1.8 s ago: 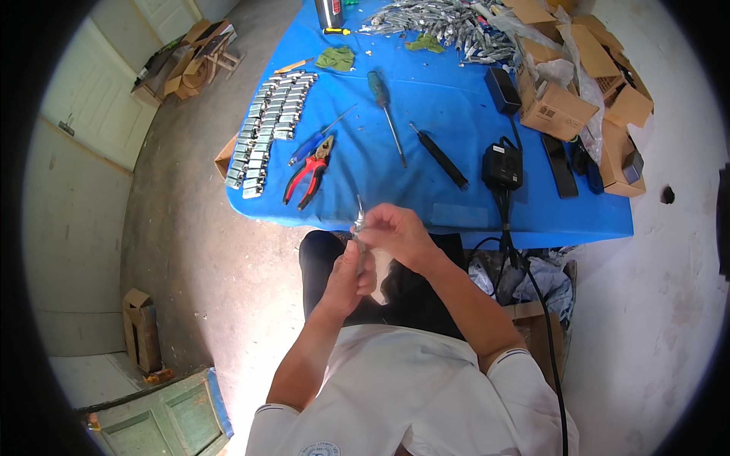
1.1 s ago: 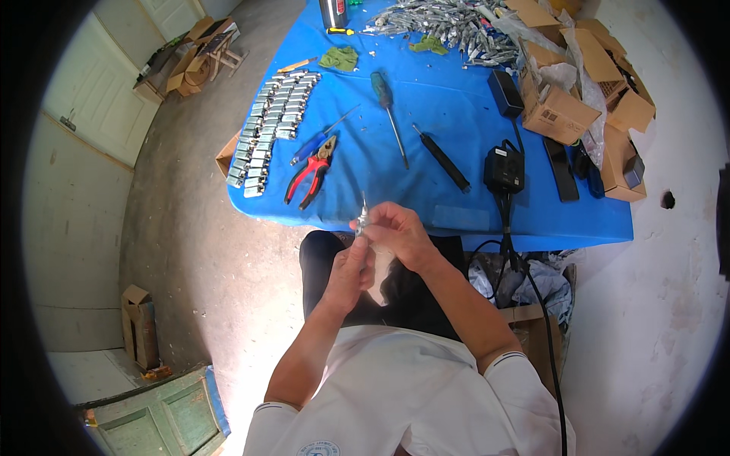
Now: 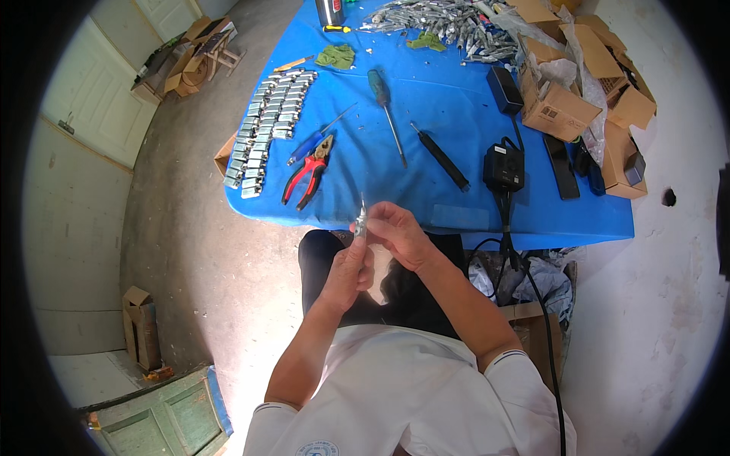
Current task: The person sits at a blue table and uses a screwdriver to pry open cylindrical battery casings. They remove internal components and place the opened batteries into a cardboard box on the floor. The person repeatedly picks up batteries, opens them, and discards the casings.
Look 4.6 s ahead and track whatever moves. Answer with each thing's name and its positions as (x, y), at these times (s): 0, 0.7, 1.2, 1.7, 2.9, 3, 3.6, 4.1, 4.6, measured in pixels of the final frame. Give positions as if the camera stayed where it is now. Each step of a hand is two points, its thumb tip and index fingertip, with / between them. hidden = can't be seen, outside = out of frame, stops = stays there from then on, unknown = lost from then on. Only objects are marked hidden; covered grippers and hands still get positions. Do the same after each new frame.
silver metal piece with pointed tip: (360, 228) (358, 233) (358, 229) (360, 233) (361, 239) (362, 240) (363, 243) (367, 240) (366, 238)
left hand: (356, 237)/(365, 262) (352, 237)/(364, 265) (353, 238)/(363, 267) (352, 237)/(364, 266) (347, 237)/(367, 266) (347, 237)/(367, 267) (355, 244)/(369, 271) (362, 247)/(367, 268) (368, 249)/(367, 265)
right hand: (371, 223)/(370, 222) (365, 225)/(356, 222) (365, 221)/(355, 220) (367, 220)/(357, 219) (368, 221)/(359, 220) (368, 221)/(359, 220) (371, 220)/(361, 223) (376, 220)/(366, 224) (380, 220)/(370, 219)

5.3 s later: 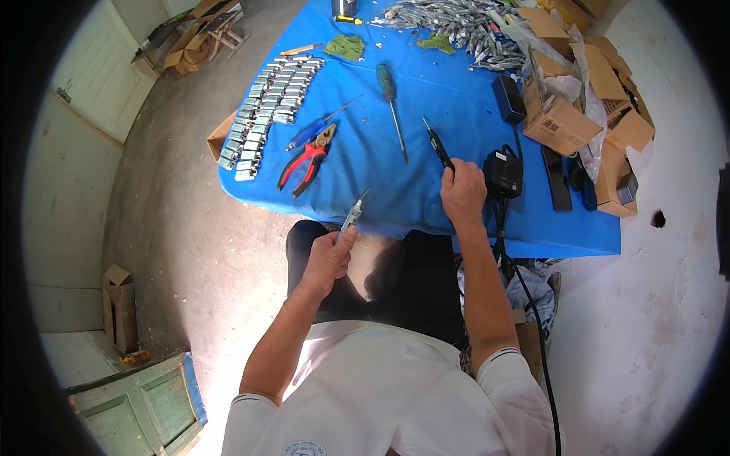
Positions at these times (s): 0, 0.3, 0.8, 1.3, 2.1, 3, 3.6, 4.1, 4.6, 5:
black-handled screwdriver: (440, 152) (434, 177) (407, 231) (402, 225) (404, 224) (393, 217) (395, 216) (396, 214) (388, 216) (380, 215)
left hand: (354, 227)/(347, 248) (353, 227)/(344, 246) (357, 227)/(350, 244) (358, 225)/(350, 246) (360, 226)/(356, 243) (362, 227)/(350, 242) (359, 222)/(347, 238) (360, 217)/(352, 237) (349, 216)/(344, 238) (339, 214)/(341, 241)
right hand: (449, 170)/(455, 161) (441, 195)/(436, 182) (423, 244)/(418, 229) (417, 238)/(412, 226) (420, 233)/(415, 220) (410, 225)/(406, 222) (410, 224)/(403, 216) (411, 224)/(405, 213) (401, 230)/(395, 218) (394, 229)/(385, 220)

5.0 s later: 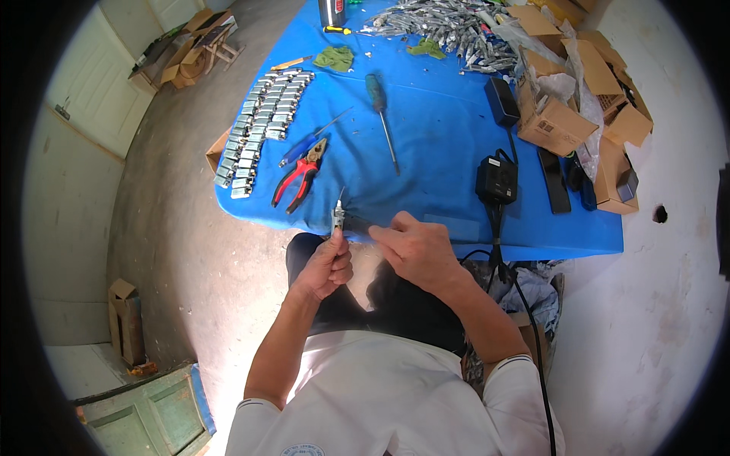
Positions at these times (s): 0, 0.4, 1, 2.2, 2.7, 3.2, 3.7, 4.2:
black-handled screwdriver: (372, 229) (370, 229) (371, 227) (383, 225) (381, 225) (380, 221) (379, 216) (381, 215)
left hand: (333, 228)/(337, 254) (331, 229)/(336, 255) (329, 230)/(337, 255) (348, 232)/(346, 255) (351, 232)/(348, 254) (352, 234)/(349, 255) (337, 229)/(339, 256) (335, 228)/(339, 255)
right hand: (386, 242)/(378, 233) (383, 242)/(376, 233) (385, 239)/(378, 228) (401, 236)/(393, 225) (399, 233)/(393, 228) (398, 229)/(391, 224) (394, 225)/(385, 214) (395, 225)/(388, 213)

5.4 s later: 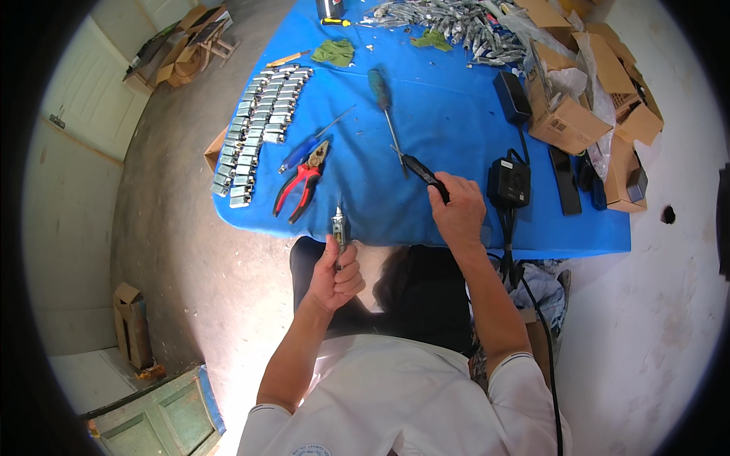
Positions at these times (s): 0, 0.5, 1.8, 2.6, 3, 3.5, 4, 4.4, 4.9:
silver metal piece with pointed tip: (339, 231) (336, 235) (364, 241) (350, 246) (351, 253) (359, 241) stops
black-handled screwdriver: (423, 173) (429, 169) (438, 176) stops
left hand: (328, 235)/(340, 263) (325, 238)/(341, 270) (355, 247)/(374, 273) (340, 249)/(368, 265) (345, 250)/(357, 274) (361, 248)/(371, 265) (363, 249)/(370, 265) (364, 246)/(372, 259) (368, 250)/(372, 258)
right hand: (434, 189)/(441, 175) (428, 192)/(434, 180) (363, 246)/(359, 233) (351, 249)/(349, 232) (357, 252)/(342, 242) (372, 246)/(373, 239) stops

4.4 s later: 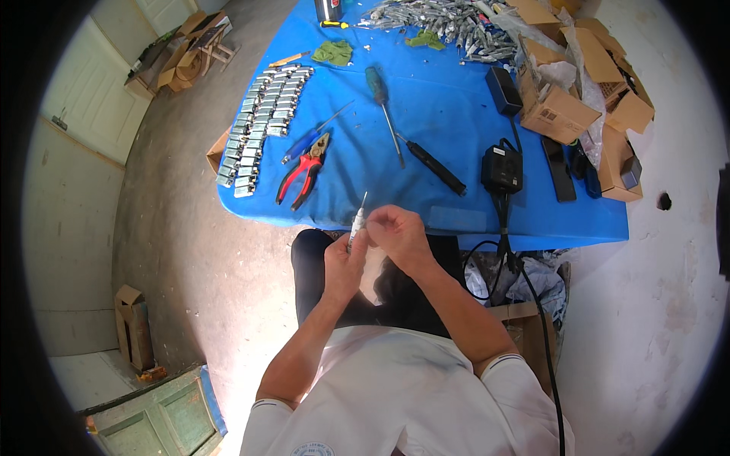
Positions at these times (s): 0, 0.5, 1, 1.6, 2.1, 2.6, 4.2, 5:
silver metal piece with pointed tip: (357, 226) (359, 228) (361, 229) (360, 227) (346, 225) stops
left hand: (364, 233)/(371, 247) (367, 237)/(371, 246) (370, 236)/(370, 251) (366, 234)/(368, 247) (347, 229)/(354, 253) (346, 228)/(352, 254) stops
right hand: (369, 227)/(369, 225) (370, 228)/(371, 228) (373, 226)/(372, 228) (370, 224)/(370, 227) (365, 223)/(364, 220) (357, 225)/(359, 222) (354, 217)/(360, 215) (355, 217)/(360, 216)

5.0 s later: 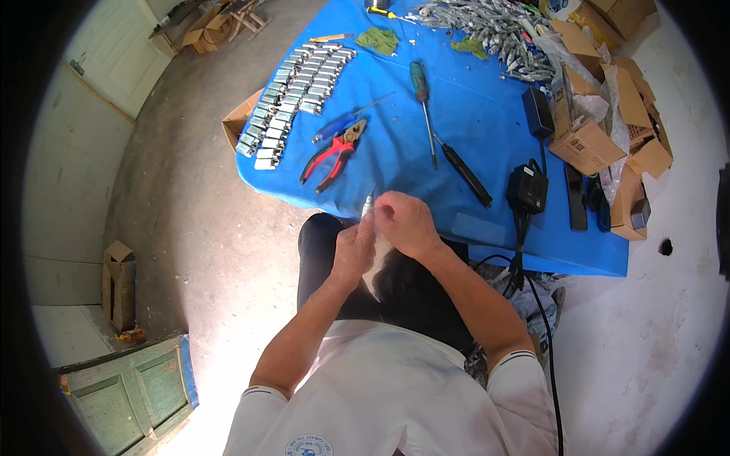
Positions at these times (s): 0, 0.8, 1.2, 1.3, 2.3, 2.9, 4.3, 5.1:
silver metal piece with pointed tip: (366, 211) (372, 212) (379, 221) (382, 222) (378, 221) (373, 227) (400, 229) (394, 227)
left hand: (367, 214)/(370, 241) (372, 217)/(375, 242) (378, 229)/(386, 249) (380, 229)/(388, 251) (380, 228)/(382, 244) (377, 233)/(373, 249) (405, 239)/(397, 244) (394, 240)/(402, 252)
right hand: (378, 210)/(383, 210) (379, 216)/(388, 213) (385, 225)/(394, 227) (388, 227)/(396, 230) (396, 223)/(391, 225) (388, 226)/(383, 232) (410, 223)/(407, 230) (400, 228)/(396, 221)

